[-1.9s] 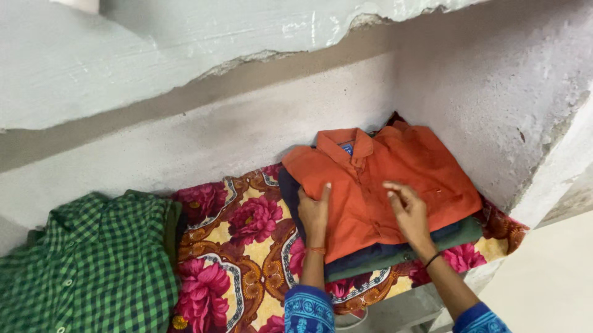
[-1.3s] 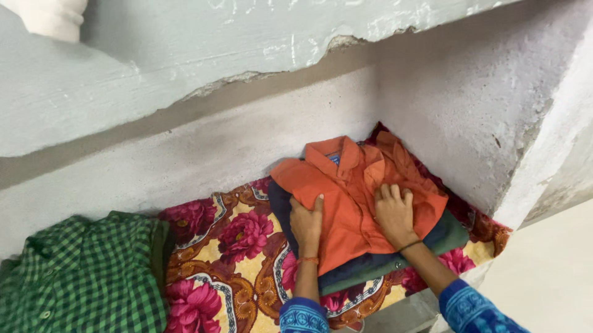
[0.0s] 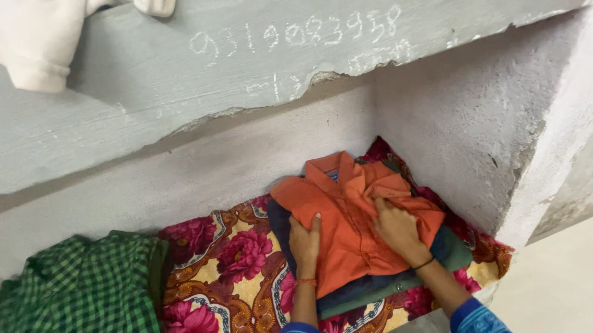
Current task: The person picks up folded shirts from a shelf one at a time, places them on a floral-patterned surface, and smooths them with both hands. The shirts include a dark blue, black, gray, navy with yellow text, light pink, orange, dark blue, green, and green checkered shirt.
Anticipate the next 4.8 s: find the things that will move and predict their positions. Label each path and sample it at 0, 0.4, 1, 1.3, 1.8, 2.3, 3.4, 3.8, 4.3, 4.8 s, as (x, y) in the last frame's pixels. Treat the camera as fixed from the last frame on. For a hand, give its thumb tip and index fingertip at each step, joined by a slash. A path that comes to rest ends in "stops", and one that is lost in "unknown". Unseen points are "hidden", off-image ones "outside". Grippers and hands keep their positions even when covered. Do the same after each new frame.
orange folded shirt: (355, 224) (355, 223) (349, 226) (356, 224) (361, 218) (364, 213) outside outside hidden hidden
left hand: (319, 215)/(297, 215) (315, 216)/(295, 214) (314, 216)/(296, 214) (316, 218)/(293, 217) (315, 204)/(299, 206) (317, 211)/(306, 204) outside outside unknown
right hand: (376, 215)/(381, 202) (376, 192)/(400, 175) (366, 226)/(355, 205) (382, 191)/(389, 181) (392, 181)/(386, 175) (401, 182)/(393, 167) (322, 272)/(304, 253) outside unknown

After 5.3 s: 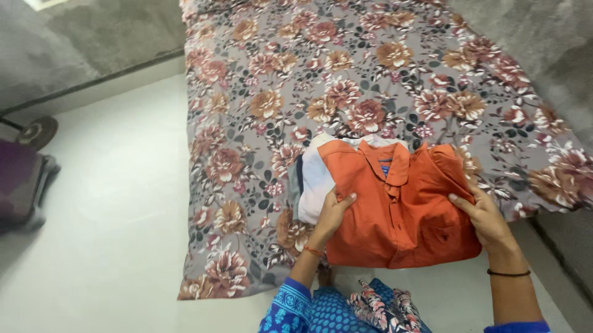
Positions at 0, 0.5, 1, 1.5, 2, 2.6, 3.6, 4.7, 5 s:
orange folded shirt: (398, 205) (321, 181) (283, 168) (282, 161) (281, 168) (281, 168) (281, 168) hidden hidden
left hand: (354, 195)/(353, 187) (287, 179)/(281, 175) (256, 178)/(242, 180) (256, 193)/(243, 187) (279, 174)/(265, 161) (300, 212)/(293, 195) outside unknown
right hand: (451, 197)/(448, 175) (349, 158)/(344, 145) (319, 155)/(327, 145) (320, 165)/(329, 150) (283, 172)/(282, 150) (337, 223)/(353, 204) outside unknown

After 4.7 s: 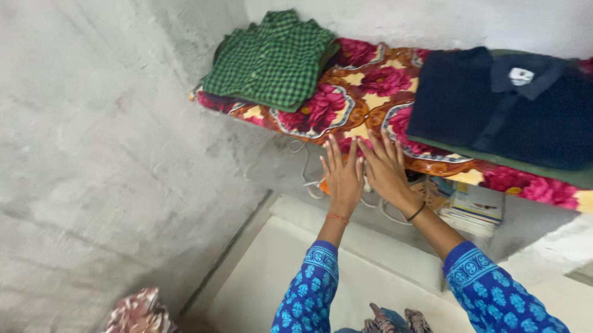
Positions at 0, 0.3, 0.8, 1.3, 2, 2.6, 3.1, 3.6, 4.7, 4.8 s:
navy blue folded shirt: (505, 106) (505, 106) (505, 106) (527, 101) (498, 112) (480, 112) (486, 119) (486, 120) (467, 121) (452, 125)
left hand: (362, 158)/(354, 137) (436, 165)/(434, 141) (456, 153)/(444, 129) (447, 139)/(437, 123) (407, 94)/(432, 100) (410, 88)/(428, 88) (407, 82)/(423, 84) (427, 87)/(435, 92) (383, 100)/(396, 96) (370, 110)/(383, 105)
right hand: (366, 162)/(360, 139) (441, 169)/(444, 146) (453, 149)/(455, 130) (504, 105)/(492, 105) (549, 111)/(575, 97) (500, 117)/(503, 104) (543, 102)/(585, 94) (547, 95)/(544, 94) (516, 84)/(504, 79) (498, 87)/(484, 80)

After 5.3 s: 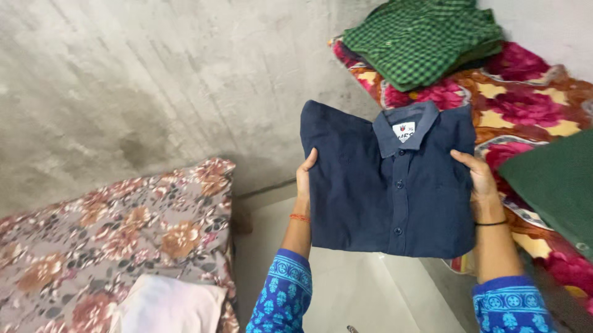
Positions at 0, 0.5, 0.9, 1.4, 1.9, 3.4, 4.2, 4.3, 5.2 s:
navy blue folded shirt: (391, 182) (274, 211) (181, 275) outside outside outside outside outside hidden
left hand: (314, 150)/(333, 148) (191, 221)/(209, 211) (97, 314)/(118, 293) outside outside outside (132, 326)/(112, 318) (155, 307)/(137, 298) (315, 167)/(311, 150)
right hand: (456, 154)/(445, 147) (309, 168)/(300, 167) (209, 216)/(201, 208) (63, 276)/(46, 276) outside outside/(40, 326) (135, 326)/(117, 311) (158, 308)/(142, 293) (318, 166)/(315, 149)

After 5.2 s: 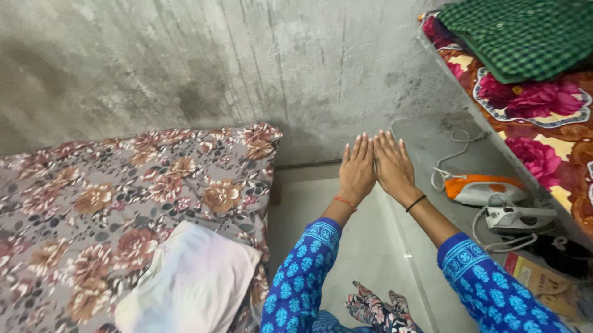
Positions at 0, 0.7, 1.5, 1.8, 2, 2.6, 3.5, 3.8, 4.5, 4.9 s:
left hand: (372, 158)/(371, 138) (512, 147)/(525, 126) outside outside outside outside outside outside outside outside
right hand: (377, 157)/(376, 137) (515, 149)/(534, 130) outside outside outside outside outside outside outside outside

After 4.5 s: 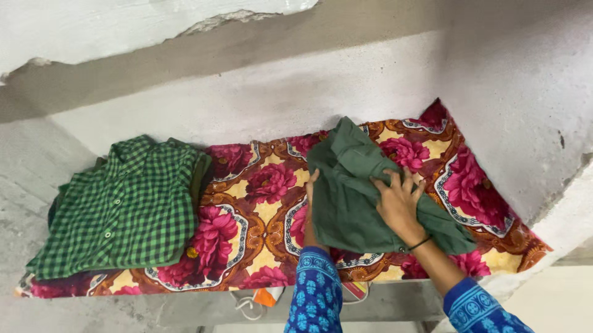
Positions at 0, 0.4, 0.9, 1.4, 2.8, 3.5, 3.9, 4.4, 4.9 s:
plain green folded shirt: (371, 196) (379, 188) (358, 221) (293, 289) outside outside outside outside outside
left hand: (314, 169)/(329, 163) (308, 177)/(321, 169) (264, 226)/(280, 213) outside/(219, 330) outside unknown
right hand: (384, 202)/(373, 177) (414, 159)/(414, 147) (402, 172)/(391, 163) (316, 225)/(306, 216) outside outside outside outside outside

